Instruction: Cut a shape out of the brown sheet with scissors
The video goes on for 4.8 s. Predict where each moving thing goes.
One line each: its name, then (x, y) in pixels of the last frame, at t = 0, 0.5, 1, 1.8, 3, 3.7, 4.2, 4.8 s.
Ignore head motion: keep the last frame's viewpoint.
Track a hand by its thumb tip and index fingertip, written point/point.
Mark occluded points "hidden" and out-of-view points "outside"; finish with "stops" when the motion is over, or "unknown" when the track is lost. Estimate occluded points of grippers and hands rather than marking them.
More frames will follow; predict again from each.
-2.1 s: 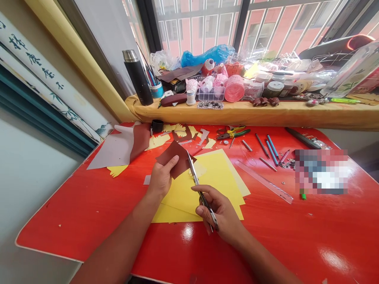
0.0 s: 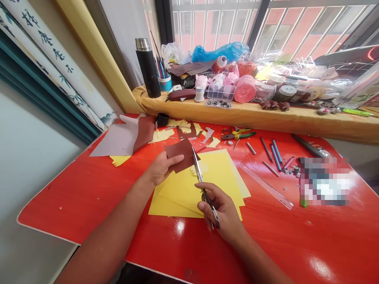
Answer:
brown sheet: (181, 155) (181, 149) stops
metal scissors: (202, 185) (199, 184) (199, 183) (197, 186) stops
left hand: (186, 154)/(186, 149) (182, 150)/(180, 147) (182, 150)/(179, 147) (179, 148)/(176, 143) stops
right hand: (195, 200)/(193, 188) (194, 202)/(191, 190) (194, 202)/(191, 190) (193, 205)/(189, 191) (189, 210)/(188, 195) stops

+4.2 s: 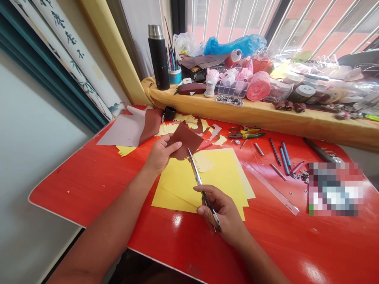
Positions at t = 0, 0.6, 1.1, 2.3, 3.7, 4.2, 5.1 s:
brown sheet: (185, 141) (186, 142) (187, 142) (186, 144) (188, 148) stops
metal scissors: (200, 185) (200, 184) (199, 184) (200, 183) (206, 182) stops
left hand: (183, 142)/(179, 136) (185, 143)/(182, 135) (184, 142)/(180, 136) (182, 140)/(180, 138) (188, 146)/(188, 139) stops
right hand: (192, 205)/(191, 192) (193, 205)/(191, 190) (193, 204)/(191, 191) (193, 204)/(192, 191) (200, 199)/(197, 186) stops

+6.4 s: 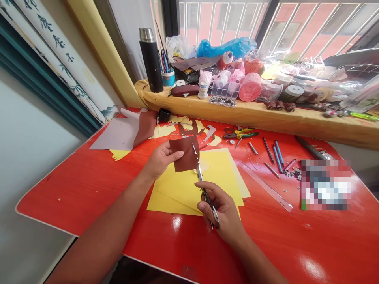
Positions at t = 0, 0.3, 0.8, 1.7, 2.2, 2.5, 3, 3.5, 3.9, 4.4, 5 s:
left hand: (185, 152)/(186, 144) (186, 153)/(186, 145) (186, 154)/(187, 145) (182, 147)/(182, 145) (180, 144)/(180, 144) (184, 148)/(181, 144) (184, 148)/(181, 146) (182, 145)/(180, 145) (183, 148)/(180, 145) (181, 148)/(179, 143) (181, 147)/(179, 142)

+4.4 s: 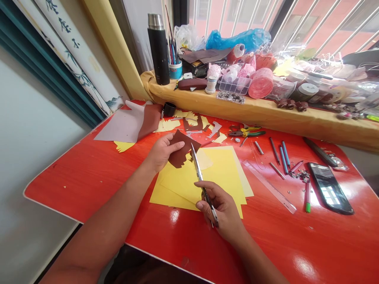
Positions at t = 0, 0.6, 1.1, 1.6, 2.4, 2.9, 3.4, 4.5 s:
left hand: (187, 143)/(185, 138) (186, 142)/(184, 137) (187, 144)/(185, 138) (185, 141)/(181, 137) (186, 142)/(184, 140) (191, 144)/(188, 144) (192, 145)/(188, 148) (191, 145)/(186, 149)

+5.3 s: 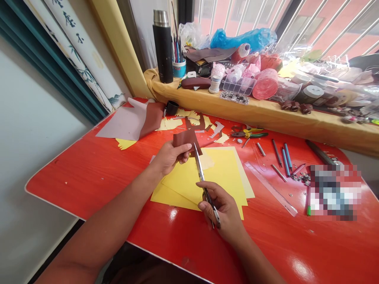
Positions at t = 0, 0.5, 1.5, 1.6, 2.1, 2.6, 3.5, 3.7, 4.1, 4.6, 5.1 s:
brown sheet: (187, 142) (188, 142) (188, 143) (188, 143) (190, 144) (190, 144) (191, 146) (190, 145) (183, 140) (199, 156) (210, 177)
metal scissors: (203, 181) (204, 181) (204, 180) (204, 180) (205, 180) (205, 180) (206, 180) (206, 180) (204, 178) (226, 176) (227, 174)
left hand: (195, 145)/(188, 148) (197, 147)/(189, 149) (197, 147)/(190, 150) (197, 148)/(189, 150) (199, 150)/(191, 152) (200, 150)/(191, 153) (200, 152)/(190, 154) (200, 152)/(191, 154) (193, 143)/(184, 147) (207, 163)/(200, 165) (216, 187)/(211, 186)
right hand: (195, 200)/(194, 186) (196, 200)/(195, 186) (196, 199)/(195, 186) (196, 199)/(195, 186) (198, 198)/(196, 186) (199, 199)/(196, 185) (198, 197)/(196, 185) (199, 197)/(197, 185) (198, 200)/(195, 188) (218, 178)/(215, 175) (219, 177)/(219, 180)

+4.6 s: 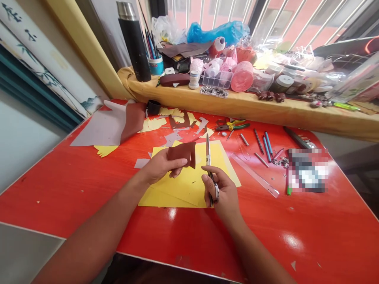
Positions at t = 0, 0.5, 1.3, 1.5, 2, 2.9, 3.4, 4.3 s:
brown sheet: (182, 154) (195, 174) (191, 161) (179, 147) (163, 136) (171, 141) stops
metal scissors: (210, 170) (211, 168) (209, 171) (206, 171) (190, 178) (191, 177) stops
left hand: (190, 160)/(184, 163) (201, 182)/(197, 181) (198, 165)/(189, 169) (186, 147)/(182, 154) (167, 134)/(166, 142) (178, 140)/(174, 149) (180, 141)/(177, 153) (179, 140)/(177, 149)
right hand: (202, 173)/(200, 170) (202, 172)/(204, 175) (201, 172)/(201, 176) (200, 175)/(198, 175) (187, 199)/(181, 184) (188, 196)/(183, 182) (188, 195)/(183, 181) (184, 195)/(183, 184)

